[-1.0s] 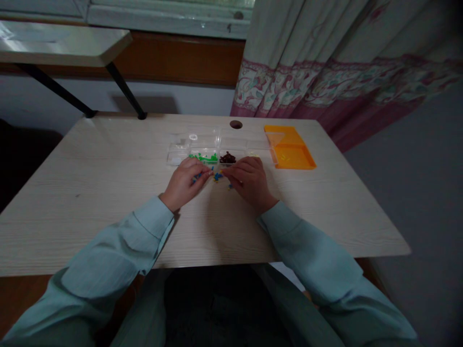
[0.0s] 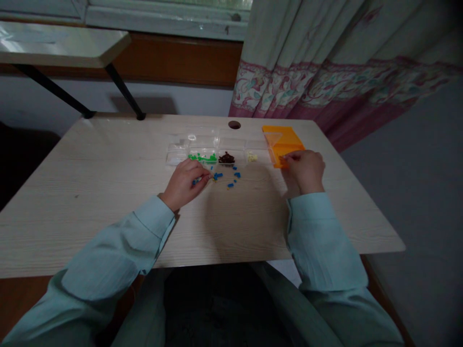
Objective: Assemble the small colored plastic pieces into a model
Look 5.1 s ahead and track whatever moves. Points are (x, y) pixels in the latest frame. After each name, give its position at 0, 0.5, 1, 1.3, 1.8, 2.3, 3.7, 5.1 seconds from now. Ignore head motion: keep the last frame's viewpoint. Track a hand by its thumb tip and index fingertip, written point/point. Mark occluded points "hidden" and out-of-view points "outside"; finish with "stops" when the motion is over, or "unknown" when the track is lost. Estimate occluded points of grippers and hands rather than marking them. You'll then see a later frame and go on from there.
small yellow plastic piece: hidden hidden hidden (214, 181) (214, 181) (215, 180) (213, 169) (237, 155)
left hand: (210, 177)/(210, 177) (210, 178)/(210, 177) (209, 177)/(211, 177) (213, 183)/(213, 179) (213, 184)/(213, 178) (214, 183)/(213, 179) (211, 169)/(209, 175) (208, 168)/(209, 171)
right hand: (287, 154)/(288, 158) (284, 158)/(284, 161) (300, 143)/(296, 142) (291, 139)/(285, 137) (266, 148)/(261, 146) (264, 148)/(259, 147) (217, 176)/(214, 170) (240, 159)/(236, 157)

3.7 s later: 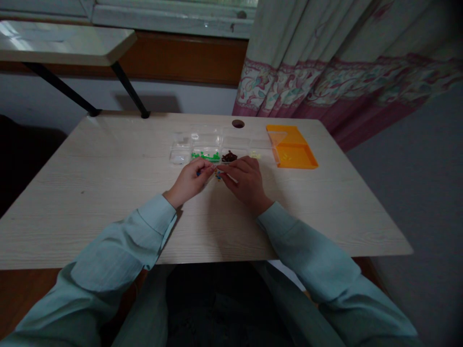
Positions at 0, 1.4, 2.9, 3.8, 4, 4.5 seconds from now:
small yellow plastic piece: (217, 168) (241, 154) (286, 157) hidden hidden hidden
left hand: (215, 167)/(212, 173) (212, 166)/(213, 170) (213, 173)/(215, 174) (217, 182)/(219, 178) stops
right hand: (221, 175)/(217, 168) (244, 158)/(240, 156) (293, 151)/(289, 154) (295, 142)/(290, 139) (293, 142)/(288, 139) (289, 143)/(285, 140)

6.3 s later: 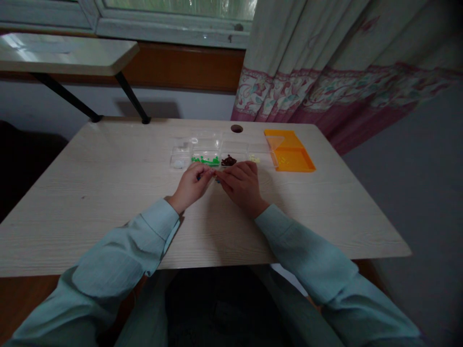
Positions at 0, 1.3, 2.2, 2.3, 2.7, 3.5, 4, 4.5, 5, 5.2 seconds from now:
small yellow plastic piece: (216, 172) (216, 171) (218, 172) (228, 162) (292, 147) (286, 163) hidden hidden hidden hidden
left hand: (214, 170)/(212, 177) (214, 171)/(214, 176) (219, 177)/(219, 179) (217, 175)/(218, 176) (211, 173)/(214, 174) (212, 174)/(215, 175) (214, 183)/(216, 177) stops
right hand: (219, 178)/(215, 175) (221, 177)/(216, 173) (225, 175)/(219, 171) (233, 169)/(228, 164) (295, 147)/(292, 148) (293, 160)/(292, 161) (296, 144)/(290, 142) (287, 145)/(282, 142) (280, 146)/(276, 144) (272, 148)/(268, 146)

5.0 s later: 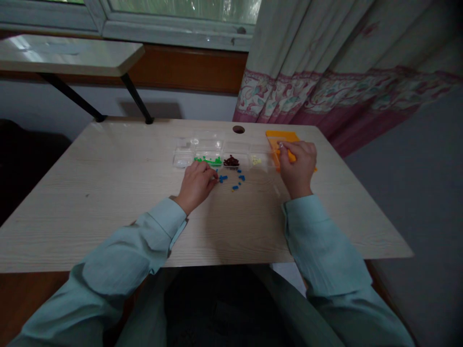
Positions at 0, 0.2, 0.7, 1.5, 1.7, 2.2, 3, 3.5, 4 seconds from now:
small yellow plastic piece: (218, 180) (218, 179) (219, 171) (220, 171) (220, 171) (220, 173) (255, 153) (289, 150) (283, 161)
left hand: (218, 180)/(217, 178) (217, 180)/(217, 179) (218, 171)/(217, 176) (218, 170)/(217, 176) (219, 170)/(217, 177) (219, 171)/(217, 178) (218, 173)/(220, 176) (220, 176)/(221, 179) (220, 177)/(221, 180)
right hand: (282, 147)/(278, 145) (274, 149)/(270, 147) (235, 170)/(229, 166) (223, 177)/(218, 174) (223, 177)/(219, 175) (223, 179)/(219, 176) (258, 155)/(255, 155) (294, 150)/(290, 151) (287, 157)/(285, 161)

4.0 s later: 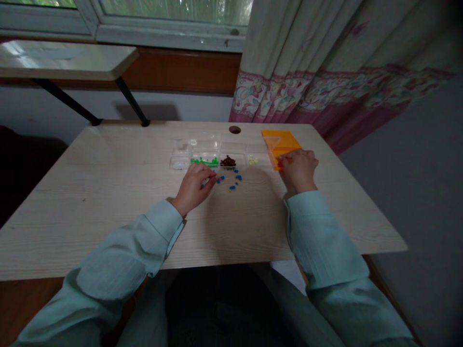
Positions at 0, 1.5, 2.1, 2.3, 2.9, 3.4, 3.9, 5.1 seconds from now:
small yellow plastic piece: hidden (226, 194) (219, 175) (216, 171) (216, 173) (226, 168) (240, 157) hidden
small yellow plastic piece: hidden hidden hidden hidden hidden hidden (241, 206) (218, 169)
left hand: (217, 178)/(218, 180) (225, 193)/(226, 191) (219, 174)/(217, 181) (216, 170)/(214, 180) (215, 170)/(215, 181) (217, 175)/(215, 181) (240, 211)/(239, 204) (217, 169)/(217, 178)
right hand: (283, 156)/(281, 159) (284, 149)/(279, 147) (247, 160)/(241, 156) (229, 174)/(221, 169) (220, 180)/(214, 175) (229, 171)/(226, 169) (242, 160)/(238, 160) (226, 175)/(221, 170)

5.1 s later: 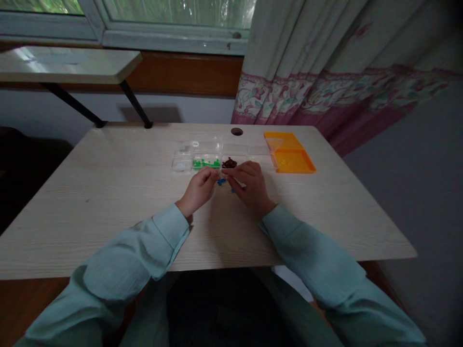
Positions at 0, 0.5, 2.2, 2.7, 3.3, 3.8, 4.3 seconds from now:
small yellow plastic piece: (219, 172) (219, 174) (292, 151) (285, 165) hidden hidden hidden
left hand: (219, 171)/(218, 181) (219, 171)/(218, 180) (220, 174)/(221, 181) (220, 175)/(222, 182) (236, 191)/(232, 181) (244, 187)/(237, 183) (240, 183)/(237, 182)
right hand: (227, 177)/(222, 173) (223, 181)/(220, 178) (297, 152)/(292, 153) (290, 163)/(287, 165) (300, 148)/(296, 147) (294, 148)/(290, 146) (291, 148)/(288, 146)

